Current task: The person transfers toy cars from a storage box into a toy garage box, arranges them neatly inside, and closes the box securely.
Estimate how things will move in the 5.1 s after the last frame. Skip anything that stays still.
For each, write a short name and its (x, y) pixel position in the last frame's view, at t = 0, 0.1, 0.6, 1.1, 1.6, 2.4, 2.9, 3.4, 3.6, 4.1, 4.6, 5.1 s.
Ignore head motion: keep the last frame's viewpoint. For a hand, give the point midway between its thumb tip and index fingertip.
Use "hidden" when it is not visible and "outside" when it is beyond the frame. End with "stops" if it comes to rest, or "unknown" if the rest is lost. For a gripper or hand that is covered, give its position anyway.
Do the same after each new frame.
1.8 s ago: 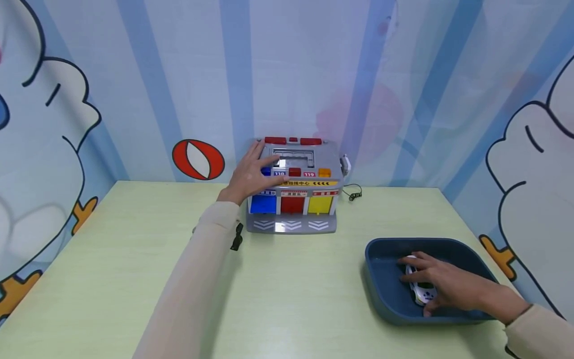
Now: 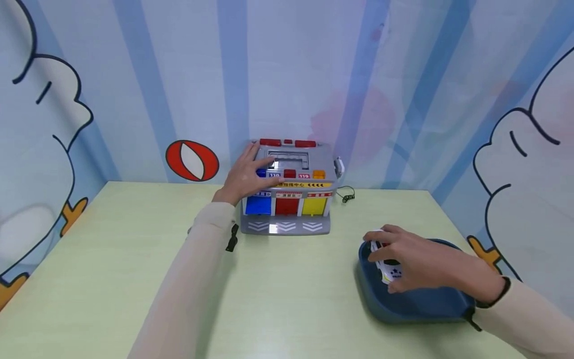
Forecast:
white toy police car: (387, 260) (377, 257) (342, 252) (314, 247) (291, 247) (270, 243) (264, 240) (258, 236) (257, 233) (256, 227) stops
right hand: (368, 270) (361, 268) (331, 263) (306, 258) (286, 256) (265, 251) (258, 248) (252, 242) (250, 237) (251, 232) (251, 231) (257, 221)

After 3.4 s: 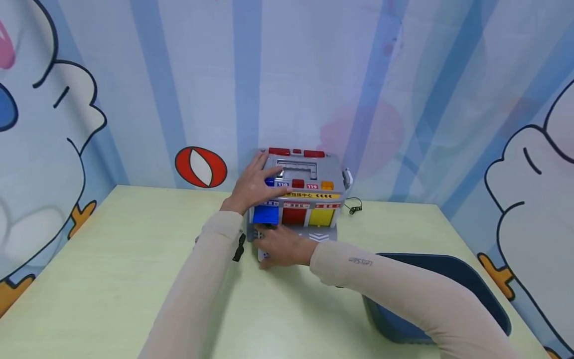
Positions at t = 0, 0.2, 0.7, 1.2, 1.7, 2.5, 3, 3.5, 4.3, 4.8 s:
white toy police car: (265, 244) (263, 241) (262, 236) (262, 233) (264, 232) (266, 229) (266, 229) (265, 226) (264, 225) hidden
right hand: (257, 250) (256, 245) (257, 240) (256, 238) (263, 229) (268, 238) (269, 241) (273, 240) (272, 240) (268, 238)

